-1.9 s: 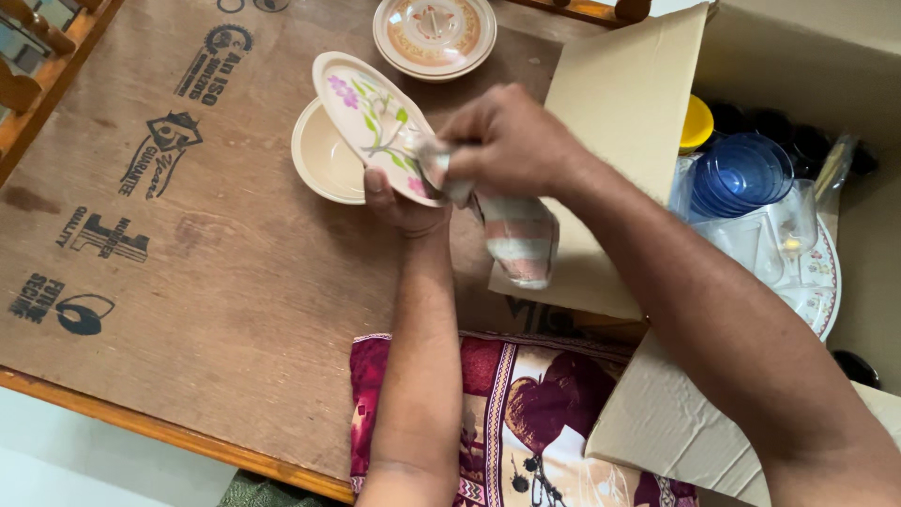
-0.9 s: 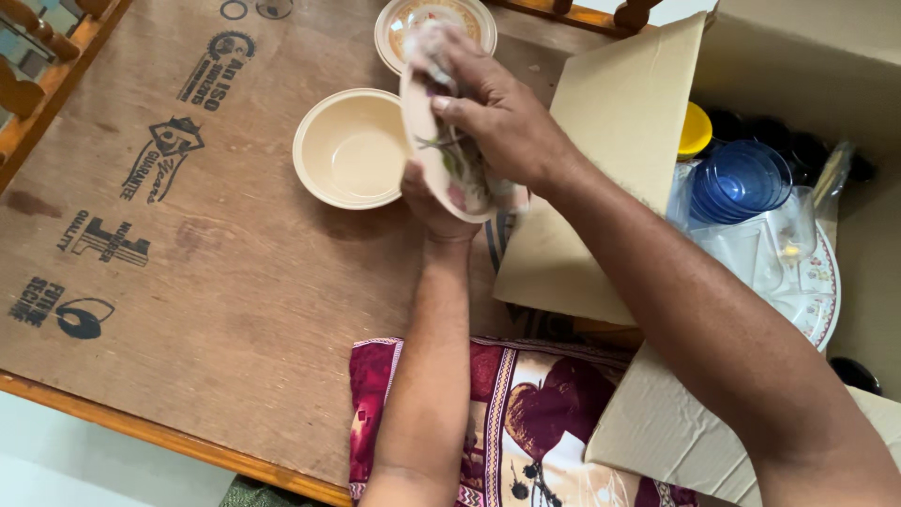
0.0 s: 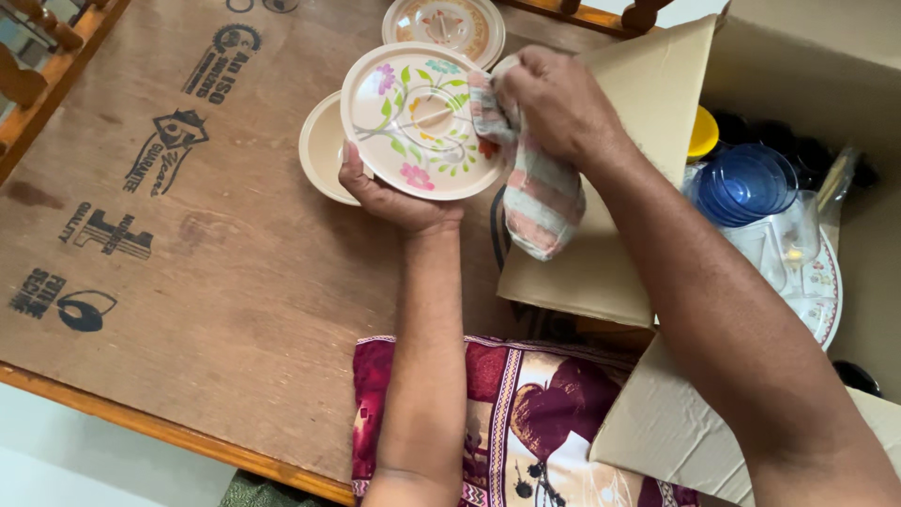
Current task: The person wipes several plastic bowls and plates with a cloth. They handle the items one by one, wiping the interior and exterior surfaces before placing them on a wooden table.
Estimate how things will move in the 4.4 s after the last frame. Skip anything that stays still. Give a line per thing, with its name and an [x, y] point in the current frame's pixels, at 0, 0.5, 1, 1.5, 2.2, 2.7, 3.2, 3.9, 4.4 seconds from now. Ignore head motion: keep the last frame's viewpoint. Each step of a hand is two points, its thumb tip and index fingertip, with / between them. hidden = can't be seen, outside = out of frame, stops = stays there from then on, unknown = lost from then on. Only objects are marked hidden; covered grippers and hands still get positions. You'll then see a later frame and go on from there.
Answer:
floral plastic lid: [425, 120] [393, 116] [357, 148] [365, 145] [341, 148] [351, 157] [337, 160] [329, 160] [322, 173]
orange-patterned plastic lid: [443, 25] [443, 25] [443, 25] [443, 25] [443, 25] [443, 25] [442, 40] [455, 45] [500, 132]
striped cloth: [532, 183] [495, 168] [449, 193] [448, 196] [464, 172] [523, 156] [458, 117] [546, 129] [546, 211]
beige plastic bowl: [444, 87] [444, 87] [444, 87] [444, 87] [444, 87] [444, 87] [421, 92] [429, 95] hidden
left hand: [344, 150]/[370, 91] [329, 144]/[313, 109] [325, 172]/[295, 141] [344, 168]/[314, 143] [329, 160]/[268, 138] [419, 164]/[353, 137] [402, 137]/[366, 112] [417, 139]/[365, 111] [429, 133]/[408, 110]
right hand: [508, 78]/[511, 90] [463, 111]/[457, 112] [417, 134]/[420, 123] [420, 135]/[430, 130] [441, 124]/[452, 125] [468, 117]/[497, 121] [456, 114]/[459, 69] [481, 95]/[491, 101] [481, 190]/[488, 190]

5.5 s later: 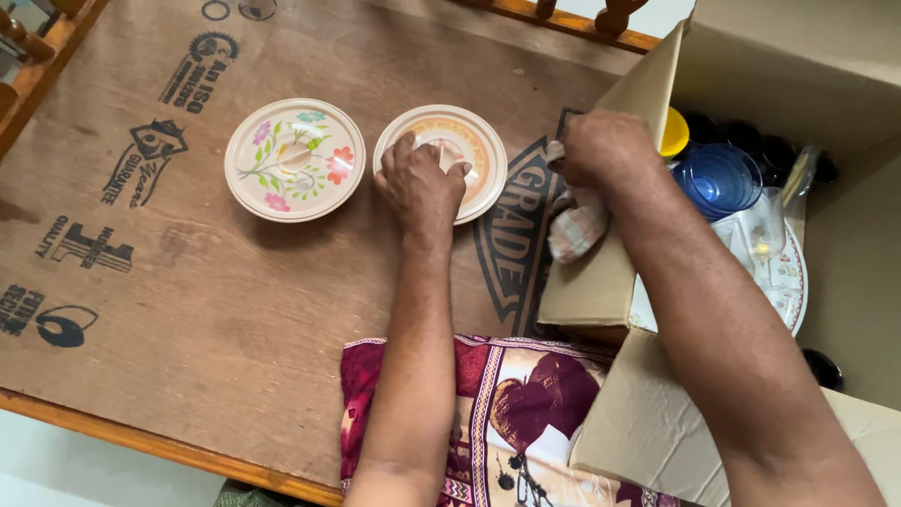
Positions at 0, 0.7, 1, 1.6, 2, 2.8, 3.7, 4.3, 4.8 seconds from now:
orange-patterned plastic lid: [442, 161] [458, 107] [446, 117] [476, 120] [470, 124] [496, 119] [453, 103] [459, 107] [421, 104]
striped cloth: [576, 218] [549, 82] [442, 116] [388, 150] [495, 40] [500, 53] [511, 31] [414, 106] [393, 120]
left hand: [466, 168]/[438, 155] [450, 127]/[446, 124] [428, 132]/[463, 97] [367, 145]/[415, 81] [387, 122]/[466, 70] [472, 123]/[482, 79] [364, 141]/[420, 81] [381, 142]/[425, 76] [390, 161]/[394, 97]
right hand: [562, 171]/[580, 151] [575, 21]/[564, 32] [459, 196]/[426, 120] [392, 208]/[366, 133] [494, 61]/[517, 1] [501, 67]/[483, 58] [509, 59]/[526, 14] [405, 135]/[398, 51] [398, 185]/[390, 88]

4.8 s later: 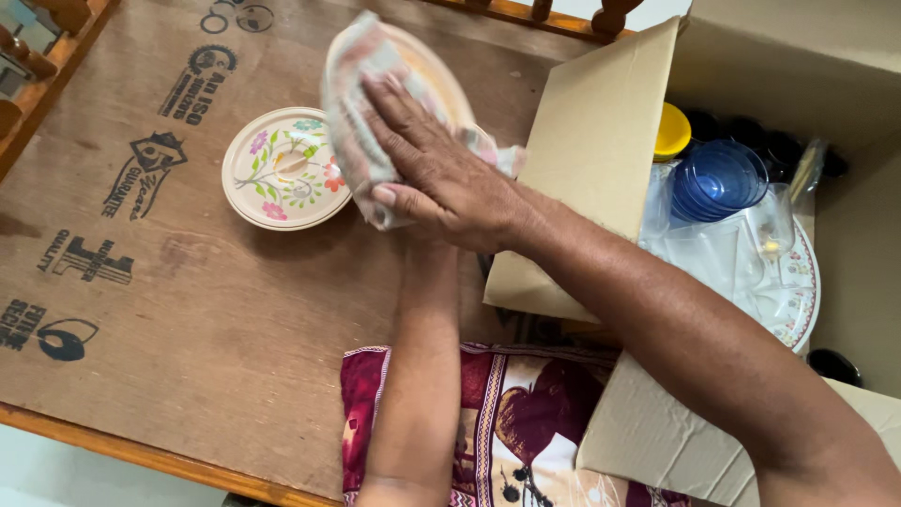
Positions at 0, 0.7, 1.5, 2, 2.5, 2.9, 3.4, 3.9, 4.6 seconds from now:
orange-patterned plastic lid: [403, 110] [426, 105] [383, 99] [492, 107] [452, 115] [354, 89] [387, 77] [469, 107] [436, 106]
striped cloth: [373, 127] [373, 113] [437, 146] [518, 221] [396, 106] [395, 174] [452, 187] [492, 105] [483, 92]
left hand: [374, 167]/[377, 104] [464, 149]/[436, 96] [403, 174]/[392, 98] [479, 165]/[452, 75] [383, 174]/[419, 111] [381, 157]/[417, 114] [382, 140]/[402, 91] [446, 152]/[474, 106] [376, 168]/[404, 101]
right hand: [381, 191]/[369, 95] [385, 190]/[363, 78] [420, 128]/[414, 145] [503, 30]/[445, 44] [384, 107]/[404, 9] [374, 158]/[389, 97] [434, 112]/[409, 113] [494, 25]/[451, 35] [498, 9]/[498, 20]

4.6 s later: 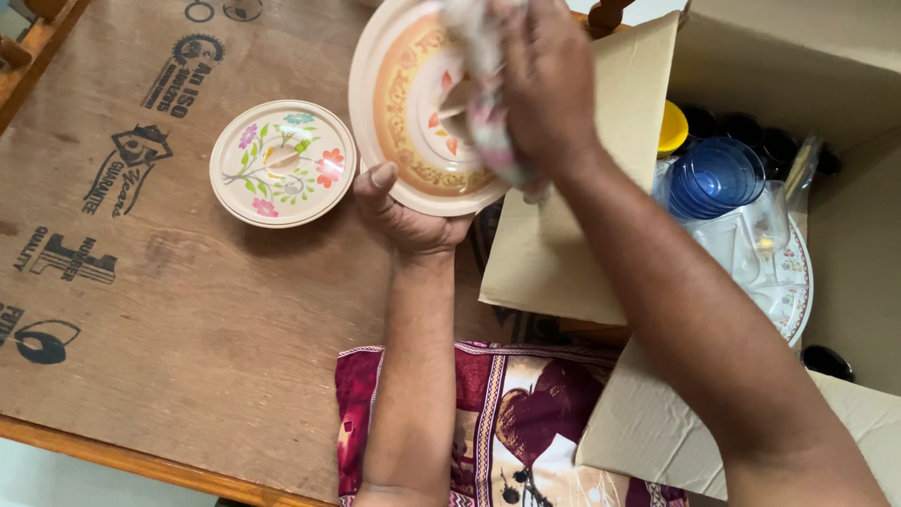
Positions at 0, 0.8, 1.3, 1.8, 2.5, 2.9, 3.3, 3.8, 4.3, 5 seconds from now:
orange-patterned plastic lid: [439, 104] [418, 67] [454, 91] [474, 105] [399, 120] [402, 119] [434, 91] [425, 108] [328, 135] [356, 121]
striped cloth: [487, 92] [450, 115] [535, 160] [529, 58] [387, 110] [396, 99] [339, 131] [430, 57] [460, 203] [493, 60]
beige plastic bowl: [406, 170] [406, 170] [406, 170] [406, 170] [406, 170] [406, 170] [406, 170] [406, 170] [439, 157] [472, 32]
left hand: [378, 166]/[406, 98] [446, 117]/[418, 78] [366, 115]/[406, 77] [419, 139]/[465, 87] [334, 171]/[352, 107] [392, 170]/[337, 95] [337, 171]/[383, 86] [351, 136]/[389, 72] [323, 151]/[319, 118] [348, 146]/[346, 130]
right hand: [506, 7]/[505, 18] [417, 140]/[419, 104] [523, 22]/[523, 76] [487, 43]/[495, 28] [421, 150]/[516, 3] [471, 80]/[478, 74] [383, 189]/[377, 143] [471, 95]/[453, 49] [490, 237]/[477, 190] [520, 68]/[525, 46]

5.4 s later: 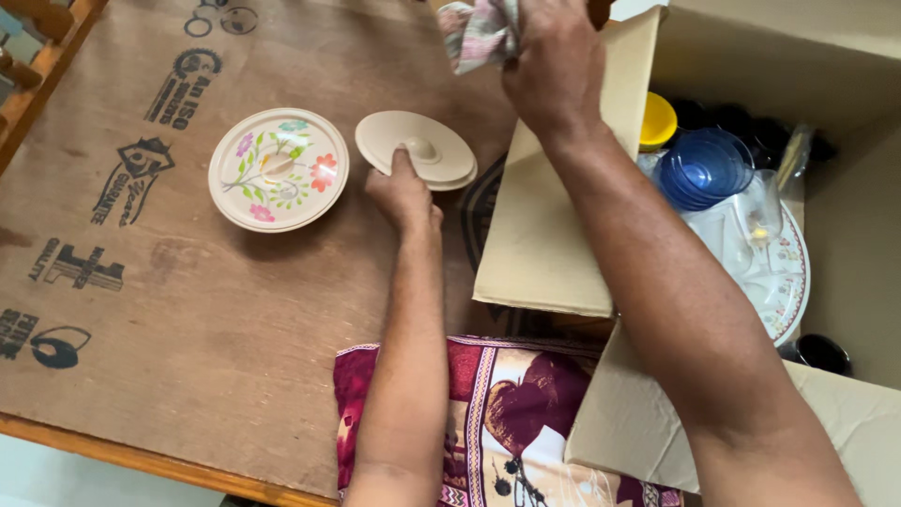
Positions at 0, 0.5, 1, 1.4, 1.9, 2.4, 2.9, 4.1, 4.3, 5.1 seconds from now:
orange-patterned plastic lid: [415, 149] [428, 157] [419, 159] [395, 165] [359, 174] stops
striped cloth: [481, 34] [465, 42] [471, 35] [401, 153] [421, 67] [414, 163] [450, 112] [434, 129] [458, 26] [533, 147]
beige plastic bowl: [453, 14] [460, 4] [450, 48] [379, 78] [422, 114] [400, 122] [423, 110] [404, 110] [437, 122] [402, 91]
left hand: [402, 146]/[402, 143] [407, 145]/[390, 150] [410, 138]/[382, 156] [330, 138]/[358, 111] [372, 134]/[416, 95] [343, 137]/[388, 97] [390, 149]/[402, 95] [343, 138]/[372, 93] [369, 127]/[410, 91] [438, 145]/[332, 70]
right hand: [523, 38]/[512, 13] [501, 50]/[494, 22] [468, 60]/[475, 32] [423, 166]/[404, 142] [431, 73]/[450, 2] [449, 179]/[402, 174] [462, 116]/[464, 109] [459, 152]/[449, 130] [491, 27]/outside [493, 109]/[497, 124]

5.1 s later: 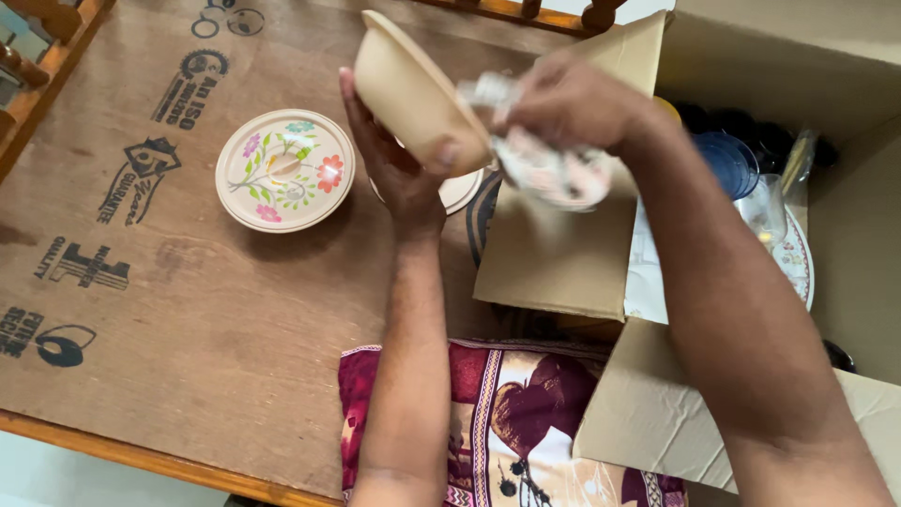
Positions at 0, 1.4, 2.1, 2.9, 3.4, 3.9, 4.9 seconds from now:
striped cloth: [542, 152] [457, 108] [461, 81] [380, 117] [398, 143] [427, 115] [507, 40]
beige plastic bowl: [420, 96] [440, 115] [472, 139] [430, 128] [387, 134] [399, 121] [430, 87]
left hand: [452, 149]/[347, 75] [358, 140]/[404, 101] [527, 159]/[419, 69] [376, 125]/[402, 100] [471, 88]/[456, 82] [508, 68]/[470, 63] [358, 117]/[391, 83]
right hand: [503, 114]/[507, 129] [470, 109]/[448, 69] [482, 56]/[452, 63] [422, 171]/[401, 144] [413, 182]/[384, 148] [427, 180]/[402, 161] [518, 38]/[500, 24]

